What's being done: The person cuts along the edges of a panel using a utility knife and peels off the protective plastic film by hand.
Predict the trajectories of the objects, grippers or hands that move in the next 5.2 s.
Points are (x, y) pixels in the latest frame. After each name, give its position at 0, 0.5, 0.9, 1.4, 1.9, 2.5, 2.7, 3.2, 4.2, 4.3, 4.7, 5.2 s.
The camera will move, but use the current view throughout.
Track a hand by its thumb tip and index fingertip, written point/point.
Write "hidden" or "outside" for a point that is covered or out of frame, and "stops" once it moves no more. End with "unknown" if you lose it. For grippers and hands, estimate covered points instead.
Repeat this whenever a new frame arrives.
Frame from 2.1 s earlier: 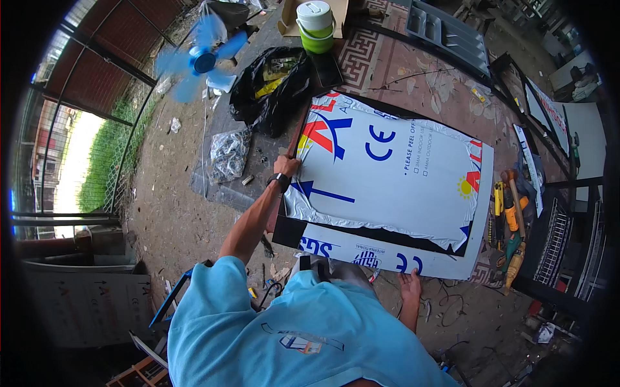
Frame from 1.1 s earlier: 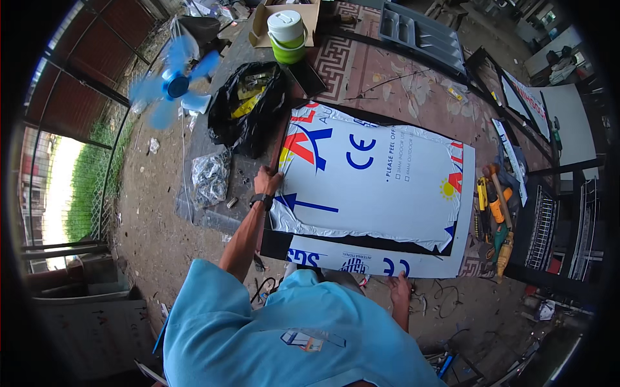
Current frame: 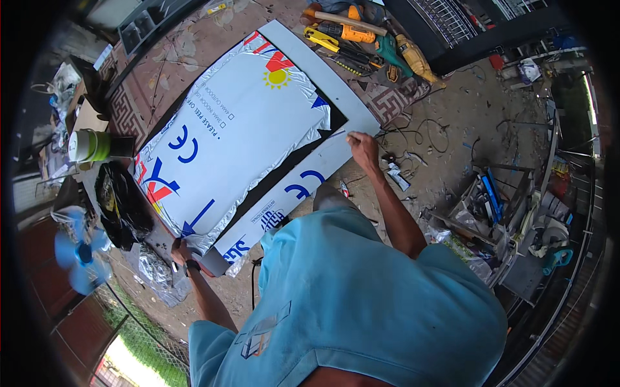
black panel with crinkled, partly peeled white film: (231, 140) (230, 141) (230, 144) (224, 145) (228, 140) (238, 124) (231, 133) stops
white ALUC panel with a bare black end: (291, 193) (291, 192) (324, 162) stops
yellow and black utility knife: (347, 66) (347, 66) (347, 66) (347, 66) (347, 66) (347, 66) (348, 70) (351, 80) (270, 33) (269, 32) (265, 33) (283, 44)
left hand: (181, 238)/(178, 236) (189, 250)/(184, 247) (148, 195)/(148, 196) (140, 173)/(139, 173) (141, 167)/(140, 168) (183, 137)/(168, 132) (248, 90)/(238, 83) (289, 97)/(267, 63) (293, 97)/(272, 63) (293, 96)/(272, 63) (292, 96)/(271, 63) (291, 92)/(271, 58)
right hand: (347, 138)/(349, 136) (349, 122)/(350, 119) (288, 52)/(293, 44) (294, 47)/(298, 37) (305, 41)/(309, 35) (283, 55)/(285, 47) (330, 72)/(332, 58) (352, 88)/(350, 77) (276, 51)/(276, 39) (276, 50)/(275, 38) (272, 56)/(271, 38) (293, 62)/(291, 47)

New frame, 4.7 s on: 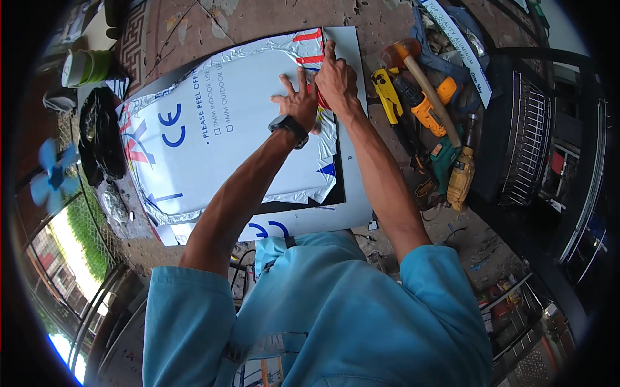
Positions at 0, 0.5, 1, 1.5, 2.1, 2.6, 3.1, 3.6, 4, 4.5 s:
yellow and black utility knife: (327, 44) (338, 74) (350, 178) (351, 219) (353, 218) (337, 47) (330, 43) (343, 98) (350, 216) (365, 203)
left hand: (312, 130)/(314, 75) (315, 121)/(319, 69) (322, 121)/(319, 65) (317, 126)/(316, 69) (313, 119)/(318, 63) unknown
right hand: (320, 69)/(335, 45) (338, 96)/(347, 76) (350, 200)/(357, 178) (353, 240)/(358, 218) (356, 239)/(362, 216) (334, 62)/(344, 45) (326, 69)/(339, 45) (342, 123)/(350, 99) (352, 236)/(358, 216) (367, 212)/(374, 190)

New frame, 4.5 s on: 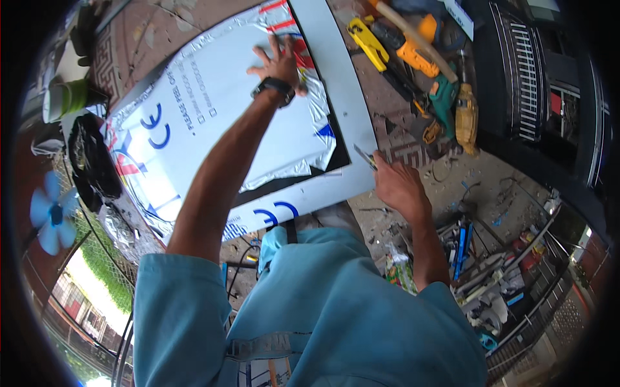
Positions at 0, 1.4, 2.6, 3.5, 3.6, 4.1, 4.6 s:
black panel with crinkled, partly peeled white film: (215, 116) (215, 116) (215, 116) (215, 116) (215, 116) (215, 116) (197, 123)
yellow and black utility knife: (369, 160) (339, 121) (294, 8) (380, 192) (405, 200) (380, 130) (382, 151)
left hand: (301, 92)/(291, 36) (302, 88)/(285, 36) (294, 105)/(285, 44) (316, 73)/(312, 30) (296, 81)/(278, 49) (211, 217)/(195, 214) (167, 211)/(159, 216)
right hand: (374, 169)/(375, 145) (349, 137)/(348, 112) (297, 28)/(300, 11) (385, 202)/(393, 181) (402, 211)/(418, 188) (368, 131)/(383, 107) (344, 125)/(364, 108)

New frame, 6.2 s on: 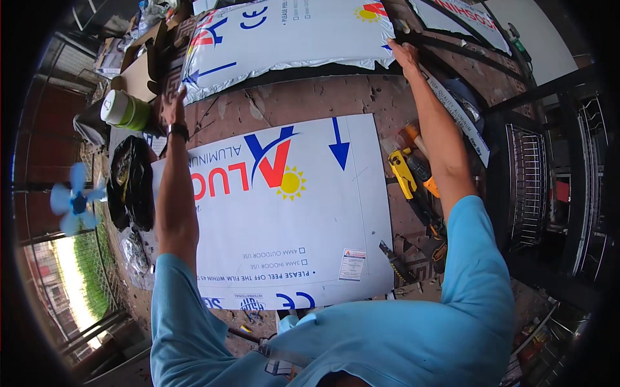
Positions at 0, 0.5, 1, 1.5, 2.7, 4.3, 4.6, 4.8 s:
black panel with crinkled, partly peeled white film: (286, 34) (259, 71) stops
white ALUC panel with a bare black end: (281, 213) (281, 213) (277, 205) (292, 217) (278, 231) (252, 224) (261, 230) (262, 233)
left hand: (184, 88)/(167, 90) (349, 121)/(338, 112) (355, 106)/(332, 108) (359, 96)/(340, 90) (356, 87)/(326, 80) (369, 223)/(393, 203) (375, 226)/(386, 221) (361, 215)/(366, 194)
right hand: (387, 39)/(397, 50) (357, 148)/(374, 135) (367, 111)/(366, 126) (386, 203)/(407, 187) (387, 236)/(384, 229) (376, 274)/(387, 262) (383, 277)/(392, 273) (390, 277)/(399, 273)

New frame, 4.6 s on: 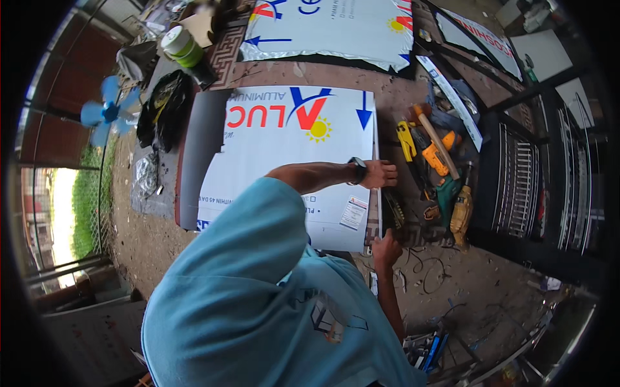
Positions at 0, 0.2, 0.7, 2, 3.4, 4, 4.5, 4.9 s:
white ALUC panel with a bare black end: (281, 160) (282, 161) (285, 166) (270, 177) (277, 198) (269, 192) (265, 192) (281, 187)
narrow plain white panel strip: (379, 179) (385, 178) (440, 143) (410, 126) stops
left hand: (379, 185)/(390, 182) (370, 166)/(377, 147) (205, 193)/(180, 187) (187, 188)/(182, 200) (204, 240)/(209, 238) (226, 239)/(221, 239) (228, 239)/(230, 241) (223, 236)/(226, 235)
right hand: (377, 239)/(387, 237) (384, 241)/(393, 240) (458, 195)/(470, 195) (383, 211)/(380, 222) (317, 241)/(316, 235) (330, 229)/(326, 232) (334, 237)/(338, 241) (335, 239)/(341, 240)

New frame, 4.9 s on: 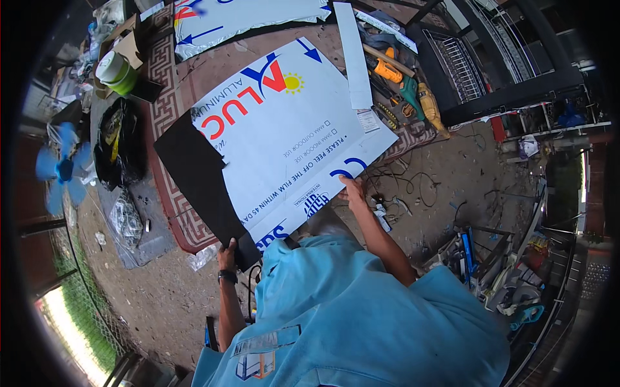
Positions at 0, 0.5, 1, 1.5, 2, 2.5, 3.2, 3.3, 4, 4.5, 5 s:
white ALUC panel with a bare black end: (276, 145) (274, 132) (263, 113) (269, 110) (269, 110) (269, 110) (250, 133) (250, 135) (250, 133) (254, 127) (268, 124)
white panel strip with SGS and Henkel logos: hidden (304, 199) (299, 182) (286, 171) (342, 169) (346, 35) (342, 47) (340, 47) (372, 22) (365, 15) (365, 15)
left hand: (235, 239)/(235, 239) (213, 236)/(199, 237) (273, 209)/(275, 190) (259, 194)/(257, 186) (286, 214)/(286, 211) (327, 88)/(320, 72) (247, 213)/(226, 225) (250, 212)/(228, 221) (249, 203)/(228, 212) (196, 121)/(174, 121) (184, 110)/(179, 109)
right hand: (341, 177)/(345, 177) (368, 172)/(353, 155) (343, 169)/(329, 160) (335, 151)/(331, 151) (362, 167)/(354, 164) (375, 95)/(370, 90) (353, 82)/(350, 81) (354, 81)/(351, 81) (388, 32)/(394, 37) (259, 105)/(263, 92) (247, 122)/(253, 108)

